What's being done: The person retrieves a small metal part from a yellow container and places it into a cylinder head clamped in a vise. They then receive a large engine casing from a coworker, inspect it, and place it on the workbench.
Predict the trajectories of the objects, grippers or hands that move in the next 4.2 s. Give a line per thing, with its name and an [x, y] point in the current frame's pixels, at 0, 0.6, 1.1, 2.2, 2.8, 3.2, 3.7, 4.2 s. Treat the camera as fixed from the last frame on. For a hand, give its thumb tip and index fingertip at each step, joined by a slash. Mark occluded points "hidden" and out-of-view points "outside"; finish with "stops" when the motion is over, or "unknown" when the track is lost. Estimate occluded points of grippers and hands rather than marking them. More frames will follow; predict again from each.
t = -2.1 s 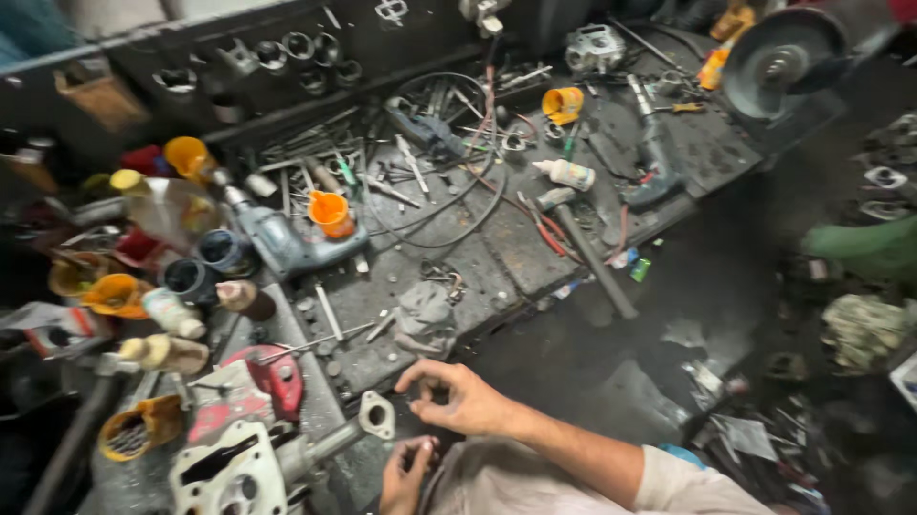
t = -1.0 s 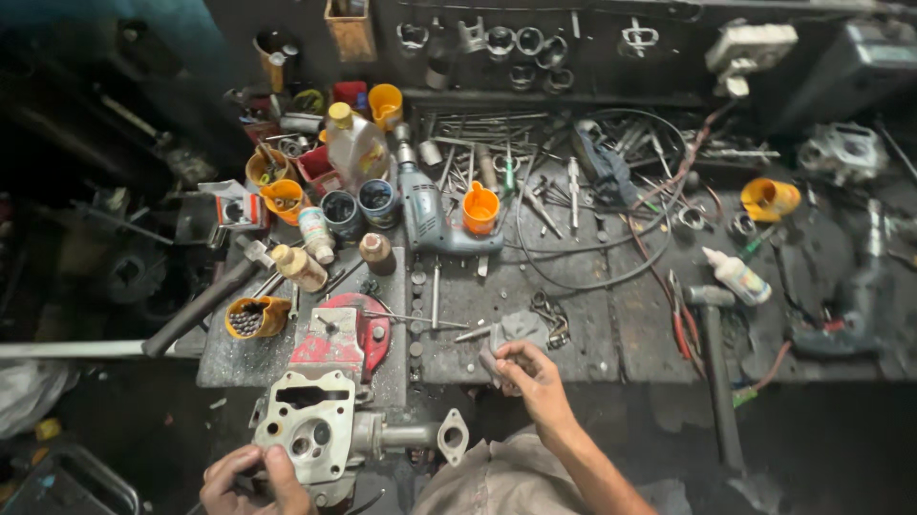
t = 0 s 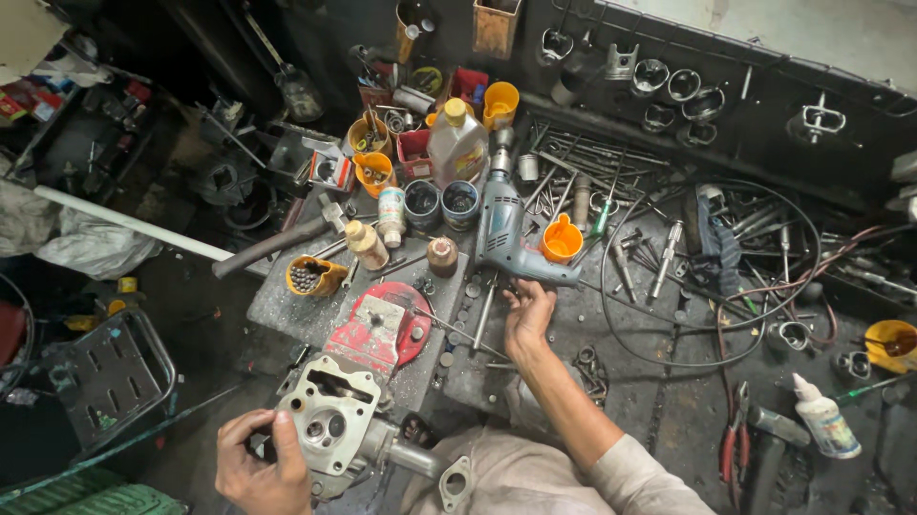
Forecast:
yellow plastic container: [562, 240] [562, 240] [562, 240] [562, 240] [601, 268] [599, 270] [453, 453] [469, 435]
blue-grey electric drill: [503, 229] [504, 232] [503, 234] [518, 241] stops
left hand: [281, 410]/[265, 415] [287, 411]/[274, 419] [284, 417]/[273, 429] [279, 426]/[270, 438] [282, 418]/[271, 431] [286, 412]/[271, 418] outside/[418, 426] [485, 471]/[452, 405]
right hand: [525, 282]/[538, 278] [547, 265]/[556, 245] [529, 276]/[555, 252] [609, 313]/[601, 305] [614, 295]/[587, 249] [593, 309]/[621, 243] [484, 492]/[480, 450] outside/[508, 443]

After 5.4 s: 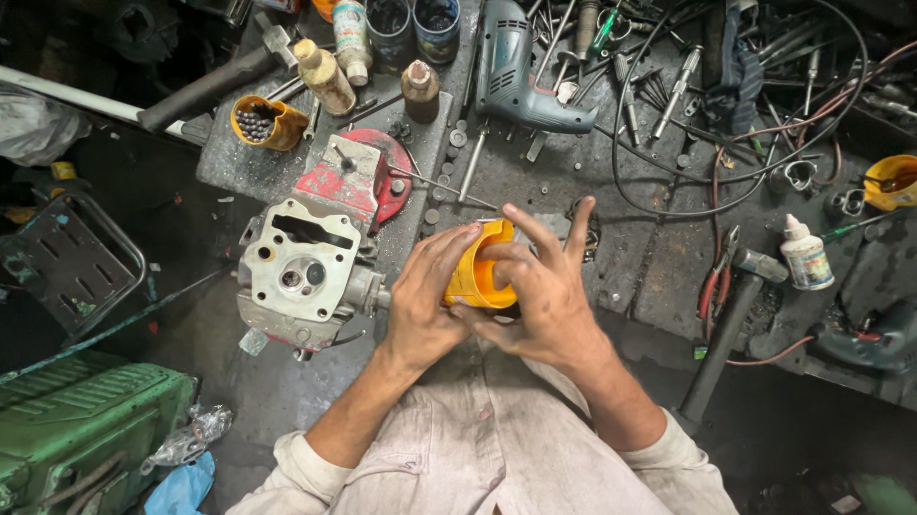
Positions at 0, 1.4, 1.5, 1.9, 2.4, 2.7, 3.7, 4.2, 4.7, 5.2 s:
yellow plastic container: [483, 266] [490, 301] [489, 303] [491, 309] [488, 313] [491, 316] [501, 324] [502, 335] [504, 348] [505, 350]
left hand: [476, 296]/[472, 228] [506, 339]/[499, 256] [509, 339]/[502, 257] [502, 347]/[504, 266] [500, 352]/[501, 269] [500, 353]/[504, 271] [504, 368]/[509, 263] [503, 368]/[519, 263] [503, 382]/[525, 272] [506, 382]/[531, 281]
right hand: [462, 307]/[495, 272] [519, 330]/[493, 286] [520, 333]/[492, 292] [514, 336]/[500, 304] [508, 336]/[501, 309] [506, 341]/[503, 311] [540, 335]/[538, 279] [534, 319]/[526, 287] [533, 327]/[496, 284] [536, 334]/[509, 303]

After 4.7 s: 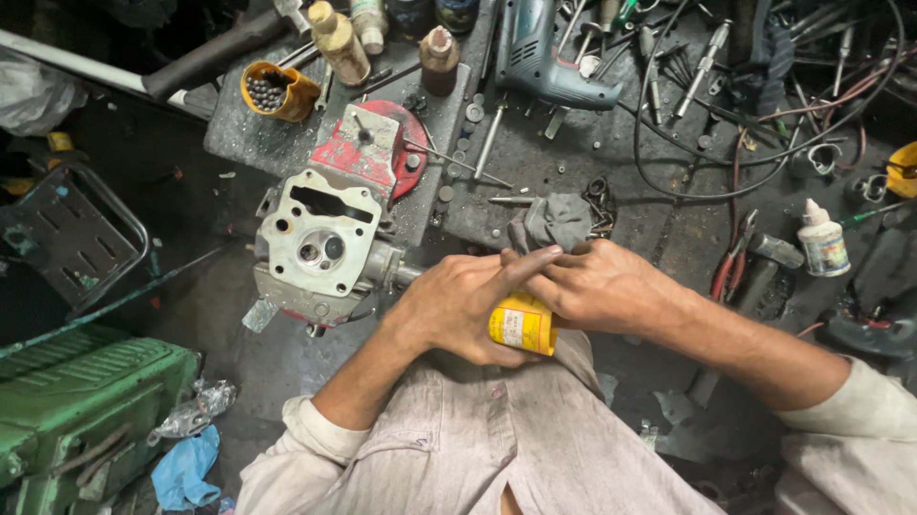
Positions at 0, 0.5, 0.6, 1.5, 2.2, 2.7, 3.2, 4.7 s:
yellow plastic container: [523, 323] [528, 325] [528, 328] [499, 300] [504, 304] [500, 288] [490, 267] [478, 194]
left hand: [521, 357]/[551, 245] [524, 357]/[556, 255] [523, 359]/[559, 258] [520, 352]/[472, 217] [526, 342]/[510, 221] [533, 326]/[495, 222] [527, 300]/[489, 218] [510, 243]/[521, 177]
right hand: [550, 304]/[515, 259] [552, 310]/[527, 279] [551, 311]/[528, 283] [577, 293]/[566, 231] [544, 365]/[523, 283] [546, 323]/[531, 273] [596, 270]/[609, 233] [604, 251]/[655, 181]

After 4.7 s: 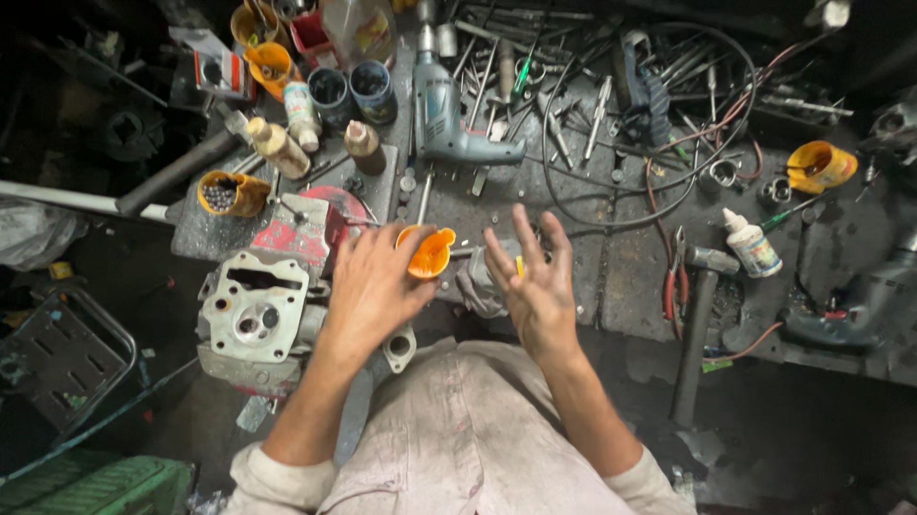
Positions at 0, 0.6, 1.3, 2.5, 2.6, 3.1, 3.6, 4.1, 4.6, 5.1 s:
yellow plastic container: [424, 252] [418, 245] [467, 269] [570, 22] stops
left hand: [433, 286]/[428, 227] [436, 264]/[392, 208] [449, 302]/[409, 207] [446, 293]/[432, 252] [448, 295]/[434, 252] [439, 324]/[425, 273] [439, 325]/[419, 261] [446, 317]/[432, 255] [440, 326]/[443, 295] [288, 371]/[223, 314]
right hand: [511, 279]/[545, 211] [621, 416]/outside [462, 302]/[456, 195] [542, 95]/[548, 82] [533, 134]/[531, 125] [468, 174]/[462, 168] [425, 157]/[403, 135] [404, 122]/[403, 109] [449, 291]/[445, 283] [361, 321]/[355, 326]

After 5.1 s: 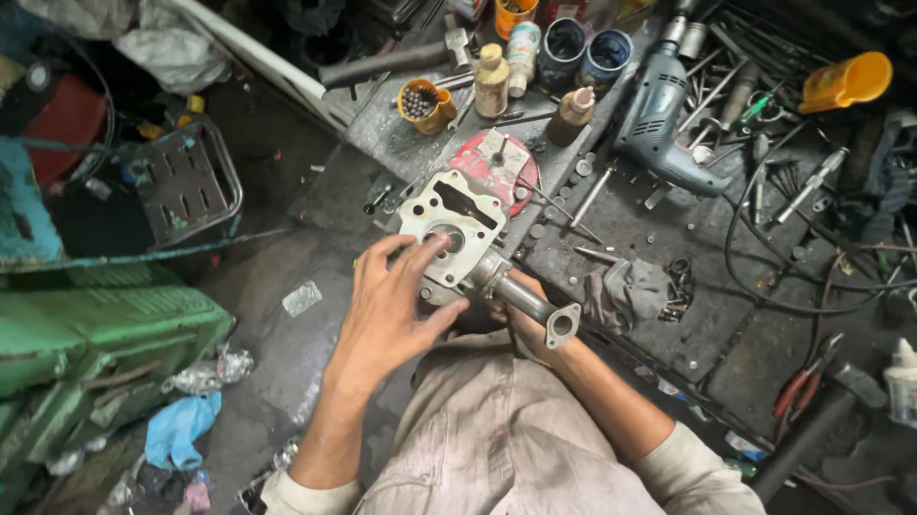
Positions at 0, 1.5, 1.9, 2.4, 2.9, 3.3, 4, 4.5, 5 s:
left hand: [461, 308]/[441, 234] [451, 305]/[462, 244] [437, 300]/[461, 248] [433, 297]/[476, 220] [442, 313]/[455, 225] [440, 309]/[452, 233] [440, 309]/[451, 241] [445, 314]/[423, 232] [445, 241]/[421, 213]
right hand: [494, 283]/[486, 284] [474, 257]/[467, 249] [483, 272]/[467, 261] [483, 279]/[476, 270] [493, 270]/[479, 263] [485, 272]/[473, 264] [481, 276]/[472, 258] [488, 279]/[492, 253] [489, 274]/[490, 252]

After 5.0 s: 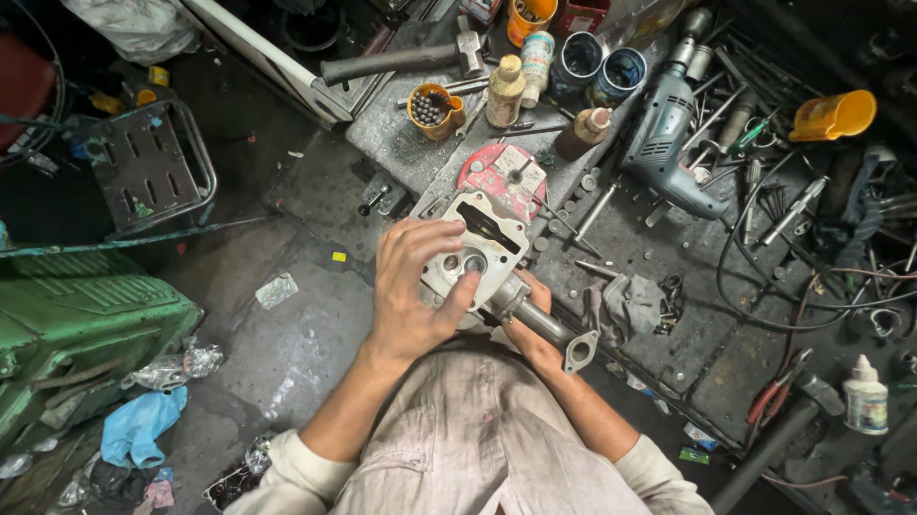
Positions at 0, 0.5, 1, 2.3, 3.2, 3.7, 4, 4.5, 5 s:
left hand: [474, 271]/[453, 243] [461, 239]/[451, 224] [464, 239]/[452, 223] [380, 320]/[379, 304] [484, 482]/[486, 444] outside/[431, 508] [307, 500]/[322, 470] [76, 415]/[89, 403] [100, 275]/[104, 268]
right hand: [493, 288]/[495, 266] [489, 288]/[496, 263] [490, 285]/[495, 259] [494, 347]/[496, 330] [494, 480]/[500, 454] [429, 476]/[426, 466] [350, 465]/[352, 461] [205, 441]/[204, 435] [243, 351]/[241, 338]

